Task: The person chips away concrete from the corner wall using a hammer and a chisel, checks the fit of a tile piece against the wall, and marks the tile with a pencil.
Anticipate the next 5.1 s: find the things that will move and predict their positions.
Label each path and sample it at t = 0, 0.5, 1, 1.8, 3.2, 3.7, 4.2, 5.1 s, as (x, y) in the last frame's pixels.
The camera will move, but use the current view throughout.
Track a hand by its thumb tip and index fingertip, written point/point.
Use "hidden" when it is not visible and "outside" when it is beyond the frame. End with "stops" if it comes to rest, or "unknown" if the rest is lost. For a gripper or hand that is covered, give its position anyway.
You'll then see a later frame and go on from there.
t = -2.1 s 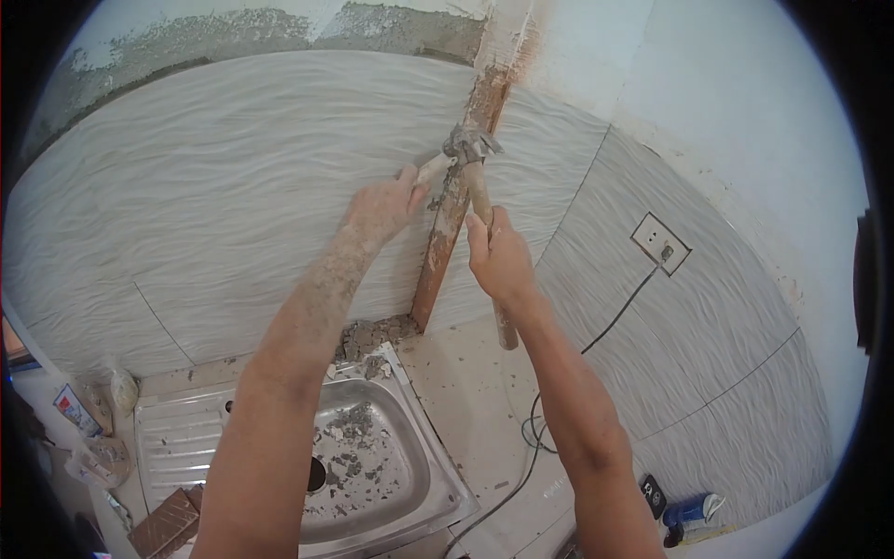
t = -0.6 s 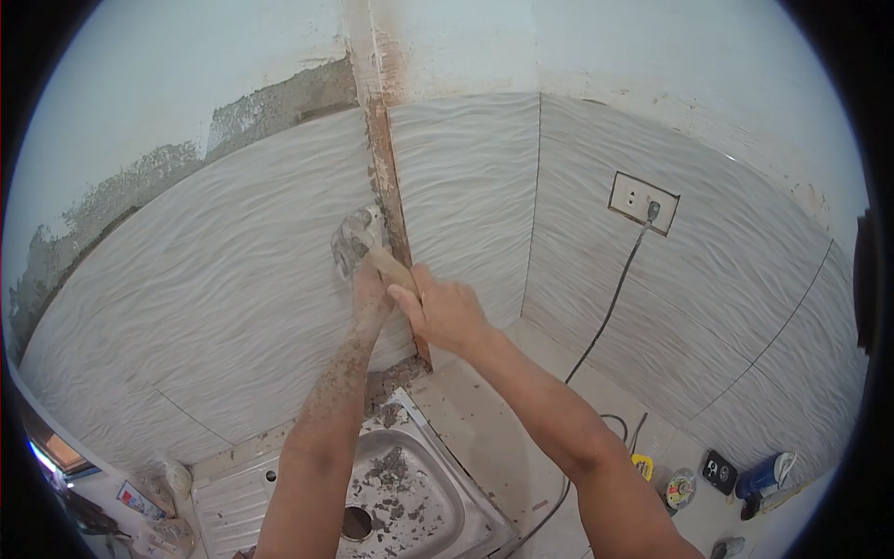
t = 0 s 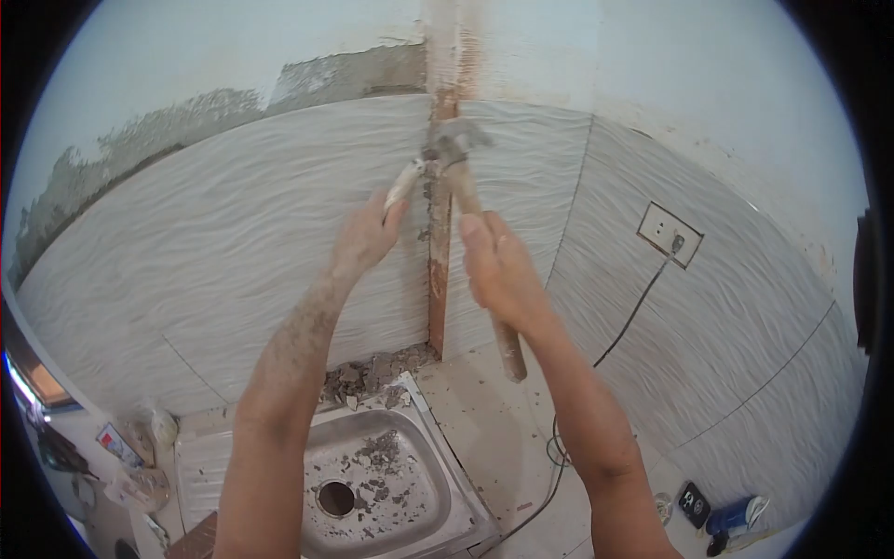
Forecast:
claw hammer with wooden handle: (478, 238) (453, 242) (445, 258) (443, 255) (442, 249) (441, 272) (434, 289) (456, 334)
flat whitish chisel: (402, 184) (409, 185) (409, 196) (412, 193) (410, 195) (411, 211) (403, 233) (405, 282)
left hand: (400, 203)/(390, 203) (400, 202)/(387, 192) (402, 214)/(386, 208) (407, 210)/(391, 200) (403, 214)/(387, 207) (405, 229)/(391, 221) (394, 249)/(382, 238) (394, 297)/(387, 283)
right hand: (468, 221)/(470, 237) (466, 212)/(460, 243) (453, 227)/(454, 253) (449, 218)/(453, 243) (449, 209)/(453, 242) (444, 241)/(449, 266) (444, 260)/(445, 285) (470, 317)/(467, 343)

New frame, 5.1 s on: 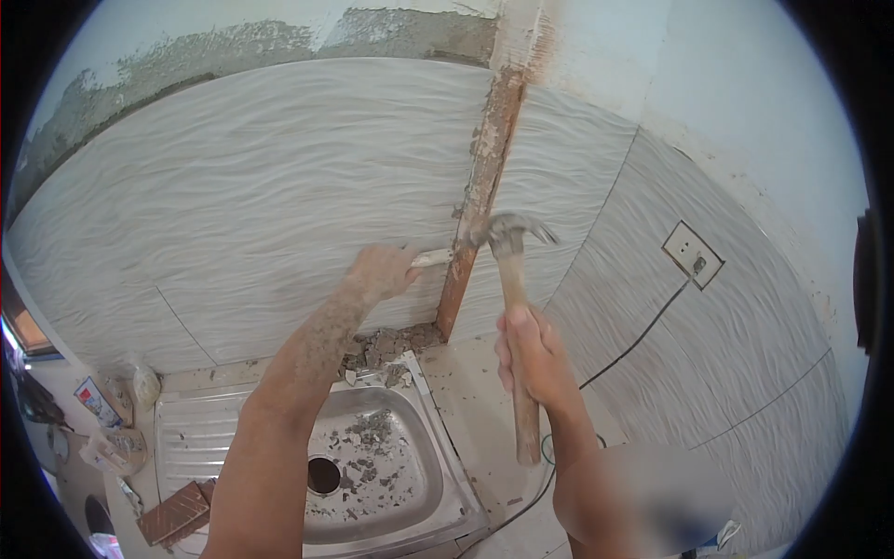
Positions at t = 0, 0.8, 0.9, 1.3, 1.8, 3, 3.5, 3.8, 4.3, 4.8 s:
claw hammer with wooden handle: (518, 324) (536, 529) (520, 540) (496, 500) (540, 484) (526, 512) stops
flat whitish chisel: (430, 259) (440, 364) (448, 402) (487, 448) stops
tile strip with wavy gray face and brown back: (172, 511) (172, 511) (172, 511) (172, 511) (172, 511) (173, 526) outside outside outside outside
left hand: (418, 273)/(411, 257) (446, 390)/(435, 374) (457, 425)/(444, 412) (489, 461)/(480, 450) outside/(327, 555) (143, 535)/(176, 527) outside outside outside outside
right hand: (517, 307)/(504, 332) (543, 546)/(553, 534) outside/(543, 546) (509, 544)/(523, 536) (511, 519)/(532, 503) outside outside outside outside outside

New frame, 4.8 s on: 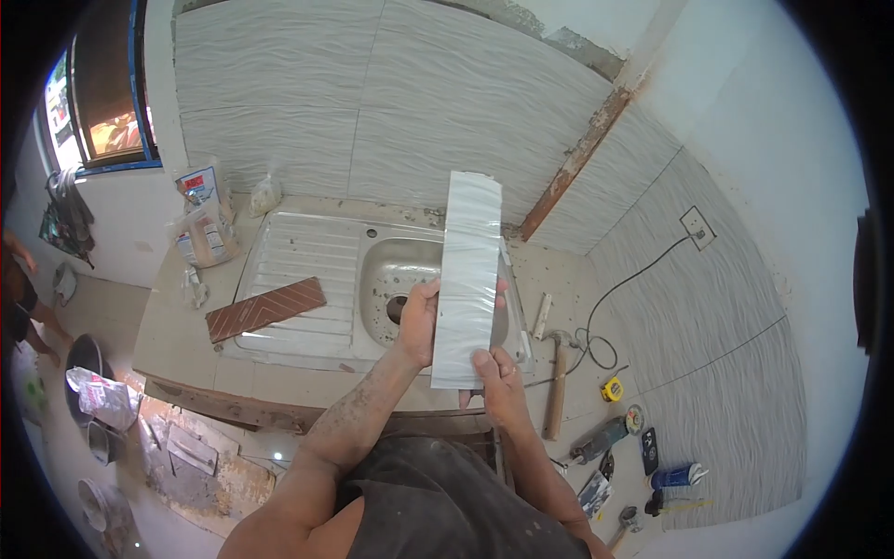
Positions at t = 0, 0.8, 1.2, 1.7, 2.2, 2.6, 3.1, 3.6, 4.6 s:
tile strip with wavy gray face and brown back: (467, 279) (489, 279) (578, 208) (604, 129) (603, 124) (603, 122) (602, 124) (596, 131) hidden
left hand: (440, 278)/(488, 272) (488, 275)/(488, 264) (577, 220)/(565, 196) (599, 165)/(589, 132) (598, 152)/(589, 126) (598, 149)/(589, 125) (602, 144)/(595, 128) (603, 143)/(594, 126) (589, 132)/(586, 121)
right hand: (481, 350)/(467, 362) (520, 329)/(521, 321) (599, 196)/(598, 192) (613, 125)/(618, 129) (612, 114)/(622, 120) (612, 112)/(620, 121) (616, 122)/(618, 131) (751, 286)/(770, 241) (687, 471)/(693, 469)

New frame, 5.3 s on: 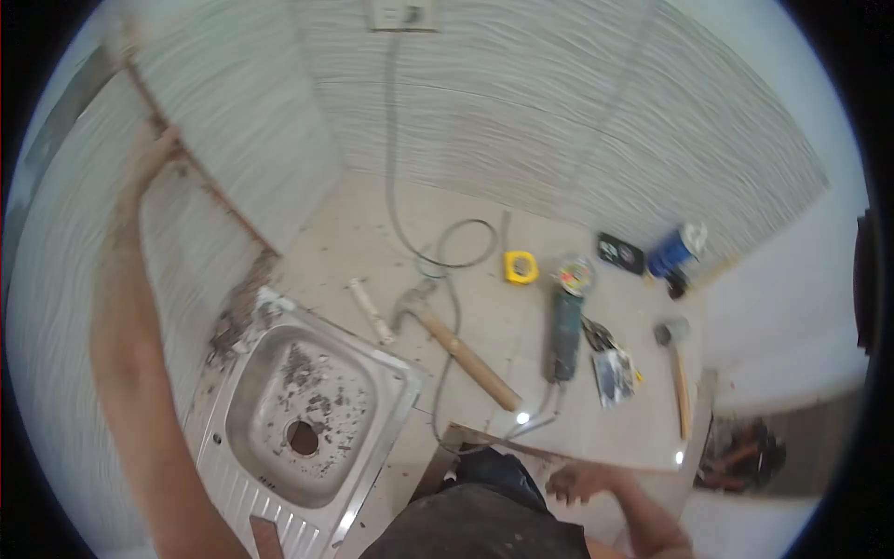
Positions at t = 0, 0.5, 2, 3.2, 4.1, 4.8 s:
tile strip with wavy gray face and brown back: (151, 119) (141, 169) outside outside outside outside
yellow pencil: hidden hidden hidden (468, 497) outside hidden
left hand: (172, 125)/(167, 120) (143, 179)/(140, 171) outside outside outside outside
right hand: (562, 494)/(552, 494) (522, 483)/(521, 475) (447, 505)/(437, 499) (488, 493)/(480, 488) (235, 325)/(239, 303) (234, 283)/(245, 257)

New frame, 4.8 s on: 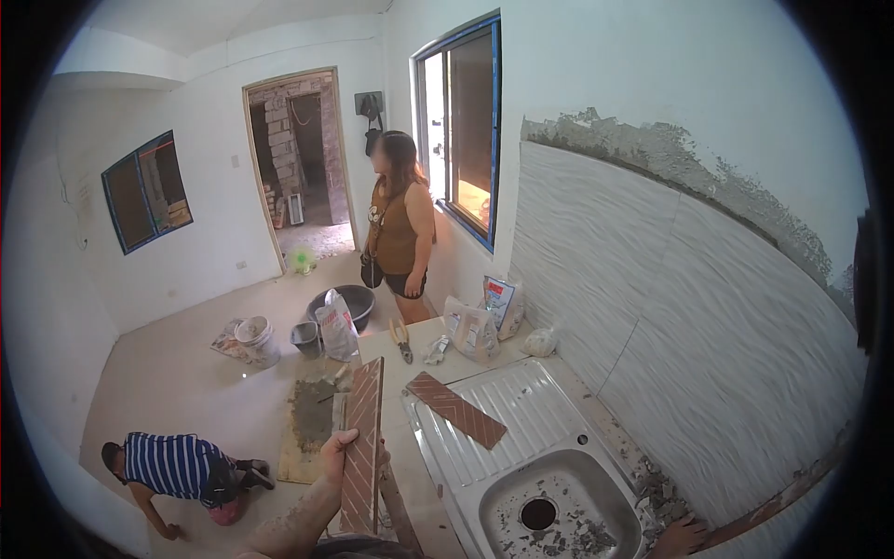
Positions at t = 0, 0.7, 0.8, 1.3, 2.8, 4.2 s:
tile strip with wavy gray face and brown back: (362, 444) (338, 448) (339, 448) (364, 450) (360, 452) (420, 427)
left hand: (347, 434)/(375, 435) (324, 436)/(356, 440) (324, 436)/(355, 439) (351, 437)/(376, 438) (340, 441)/(355, 443) (413, 428)/(418, 435)
right hand: (694, 510)/(707, 521) (691, 514)/(703, 524) (691, 511)/(702, 523) (689, 512)/(704, 520) (686, 511)/(696, 516) (690, 529)/(697, 530)

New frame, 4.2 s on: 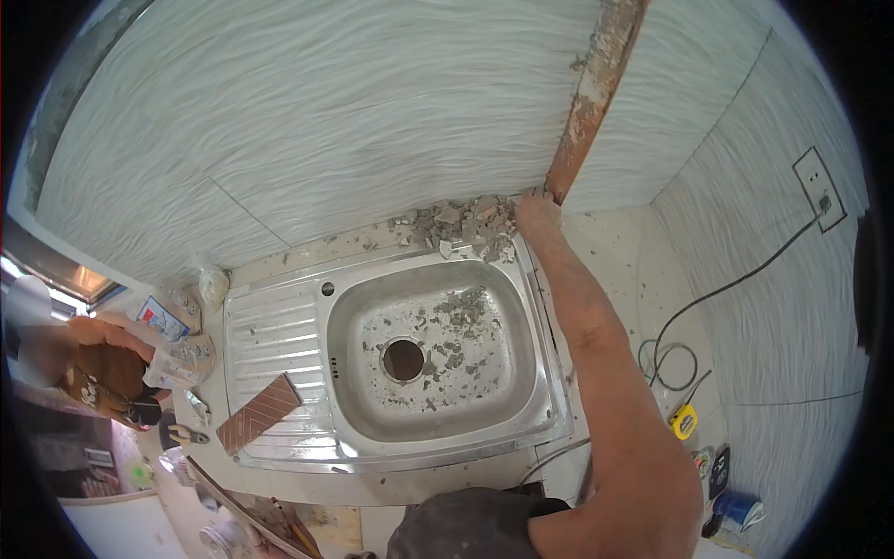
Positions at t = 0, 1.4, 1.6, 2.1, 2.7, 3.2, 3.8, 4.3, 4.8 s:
tile strip with wavy gray face and brown back: (244, 517) (268, 533) (275, 543) outside (282, 555) (284, 552) (261, 541) (258, 545) (272, 544)
left hand: (245, 527)/(254, 521) (254, 543)/(266, 519) (262, 551)/(269, 522) outside/(273, 552) outside/(274, 543) outside/(278, 552) (258, 544)/(249, 528) (249, 547)/(246, 529) outside/(265, 542)
right hand: (524, 205)/(531, 196) (527, 210)/(529, 198) (533, 205)/(536, 193) (527, 219)/(534, 207) (530, 224)/(537, 205) (539, 208)/(543, 205) (519, 226)/(535, 211) (529, 212)/(547, 208) (526, 204)/(538, 200)

